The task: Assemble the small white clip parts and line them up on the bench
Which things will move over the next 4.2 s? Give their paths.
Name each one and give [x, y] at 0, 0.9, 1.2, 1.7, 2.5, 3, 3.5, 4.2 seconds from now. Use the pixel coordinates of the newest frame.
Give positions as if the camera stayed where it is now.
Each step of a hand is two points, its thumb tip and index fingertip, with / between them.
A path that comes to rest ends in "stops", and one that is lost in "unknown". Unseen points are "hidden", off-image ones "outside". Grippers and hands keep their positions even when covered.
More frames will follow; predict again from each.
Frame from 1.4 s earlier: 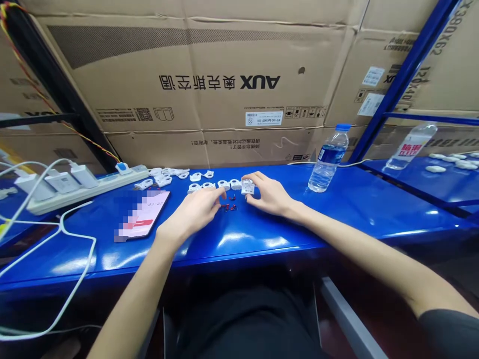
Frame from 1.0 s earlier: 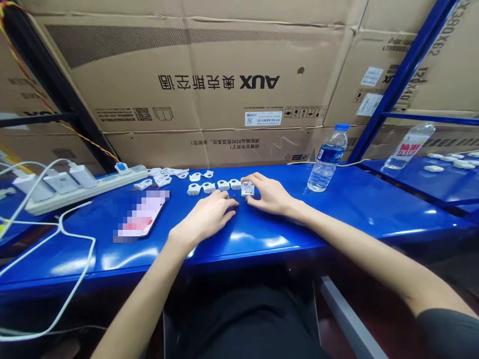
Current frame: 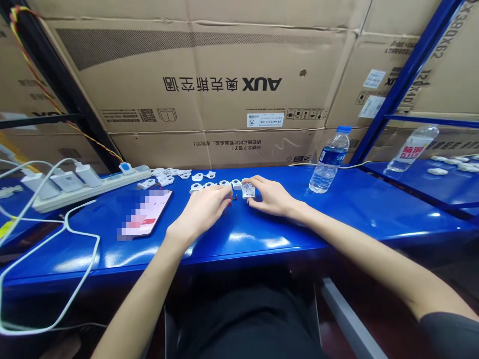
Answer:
small red spring: [235, 209] [235, 209] [235, 209] hidden hidden hidden [238, 189] [239, 192]
left hand: [227, 199]/[229, 202] [227, 201]/[230, 204] [230, 201]/[232, 202] [233, 210]/[235, 214] [232, 194]/[235, 195] [231, 194]/[235, 194] [232, 195]/[235, 192] [237, 194]/[239, 198]

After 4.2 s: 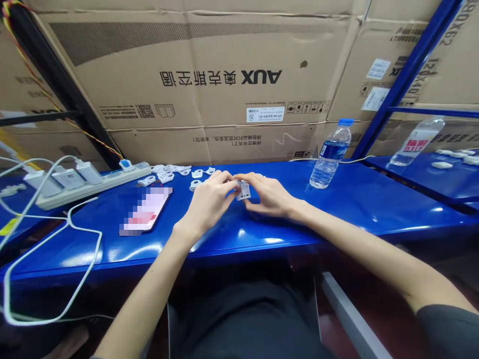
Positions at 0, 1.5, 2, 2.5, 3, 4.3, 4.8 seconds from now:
white plastic clip: [243, 189] [244, 188] [245, 187] [245, 187] [246, 186] [272, 178] [272, 178]
left hand: [236, 190]/[239, 193] [238, 189]/[238, 191] [238, 187]/[238, 189] [240, 188]/[241, 190] [235, 187]/[238, 188] [220, 201]/[219, 192] [220, 200]/[228, 190]
right hand: [247, 199]/[234, 179] [247, 197]/[235, 170] [247, 196]/[236, 168] [248, 196]/[236, 169] [248, 196]/[238, 168] [271, 181]/[267, 173] [272, 180]/[266, 174]

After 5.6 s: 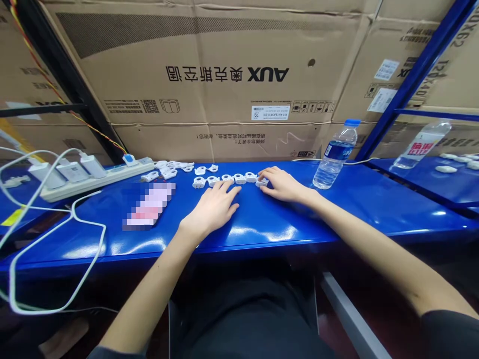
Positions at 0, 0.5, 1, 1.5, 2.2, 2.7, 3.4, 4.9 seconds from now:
white plastic clip: [262, 182] [262, 188] [261, 187] [262, 189] [258, 192] [249, 188] [249, 187] [252, 178]
left hand: [238, 202]/[241, 189] [244, 208]/[245, 196] [239, 202]/[246, 197] [245, 205]/[246, 205] [242, 200]/[245, 204] [240, 188]/[243, 192] [240, 185]/[241, 189] [238, 191]/[237, 190]
right hand: [261, 186]/[258, 182] [255, 194]/[252, 182] [252, 193]/[250, 181] [259, 197]/[259, 182] [258, 201]/[257, 186] [250, 199]/[244, 181] [249, 199]/[245, 179] [255, 188]/[248, 169]

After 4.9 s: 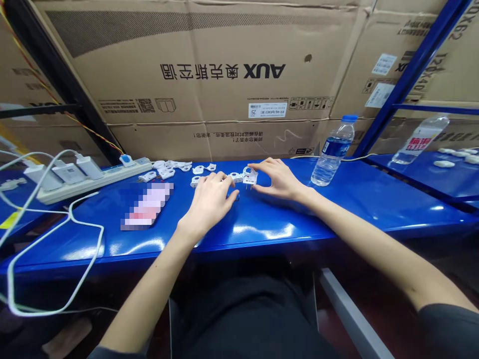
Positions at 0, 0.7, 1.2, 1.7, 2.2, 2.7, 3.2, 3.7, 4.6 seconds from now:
white plastic clip: [250, 177] [262, 175] [262, 175] [262, 174] [261, 174] [261, 173] hidden hidden hidden
white plastic clip: [249, 177] [249, 177] [249, 177] [252, 185] [250, 194] [248, 192] stops
small red spring: hidden hidden hidden hidden hidden [236, 205] [235, 206] [238, 199] [244, 187]
left hand: [236, 190]/[234, 188] [237, 201]/[241, 200] [233, 198]/[239, 204] [235, 192]/[242, 195] [234, 198]/[243, 199] [232, 195]/[235, 198] [231, 202]/[232, 206] [231, 193]/[234, 196] [240, 190]/[244, 194]
right hand: [253, 186]/[246, 167] [266, 179]/[259, 170] [263, 177]/[256, 169] [254, 191]/[252, 187] [257, 190]/[248, 189] [251, 201]/[242, 187] [252, 200]/[246, 184] [252, 197]/[245, 179] [251, 197]/[243, 180]

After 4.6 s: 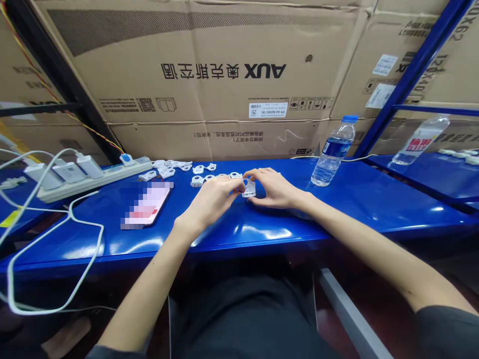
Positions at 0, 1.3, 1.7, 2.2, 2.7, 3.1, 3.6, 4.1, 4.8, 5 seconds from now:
white plastic clip: [249, 188] [248, 189] [248, 189] [248, 187] [250, 172] [251, 175] [250, 176] hidden hidden hidden
white plastic clip: [236, 176] [236, 176] [236, 176] [236, 176] [236, 176] [236, 176] [236, 176] [241, 193] [241, 188] [240, 183]
left hand: [239, 190]/[244, 193] [236, 190]/[239, 187] [236, 189]/[238, 184] [242, 188]/[239, 189] [232, 201]/[231, 199] [227, 198]/[231, 202] [230, 193]/[232, 195] [229, 185]/[230, 185] stops
right hand: [250, 197]/[243, 179] [248, 199]/[240, 180] [246, 198]/[240, 179] [245, 197]/[239, 179] [252, 179]/[249, 164] [250, 179]/[249, 175] [247, 181]/[242, 173] [244, 197]/[239, 195] [246, 196]/[237, 181] [247, 190]/[237, 175]

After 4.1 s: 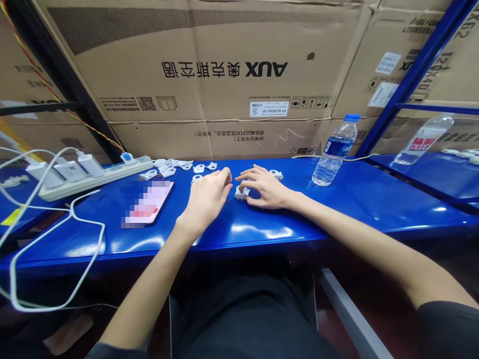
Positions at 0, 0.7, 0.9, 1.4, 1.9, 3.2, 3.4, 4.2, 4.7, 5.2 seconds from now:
white plastic clip: [242, 192] [242, 187] [241, 182] [241, 183] [240, 184] [239, 176] stops
white plastic clip: [225, 177] [225, 177] [225, 177] [225, 177] [225, 177] [225, 177] [225, 177] [228, 184] [236, 195] [236, 192]
left hand: [230, 184]/[231, 184] [228, 184]/[234, 186] [230, 183]/[234, 184] [230, 184]/[234, 186] [232, 184]/[236, 186] [235, 200]/[233, 195] [233, 200]/[235, 195] [221, 195]/[226, 194] [221, 188]/[228, 186] [223, 189]/[231, 187]
right hand: [245, 197]/[240, 194] [247, 195]/[238, 180] [248, 189]/[238, 174] [247, 188]/[243, 185] [246, 190]/[241, 187] [243, 178]/[245, 177] [244, 179]/[246, 177] [238, 190]/[228, 184] [238, 198]/[235, 193] [238, 201]/[234, 188]

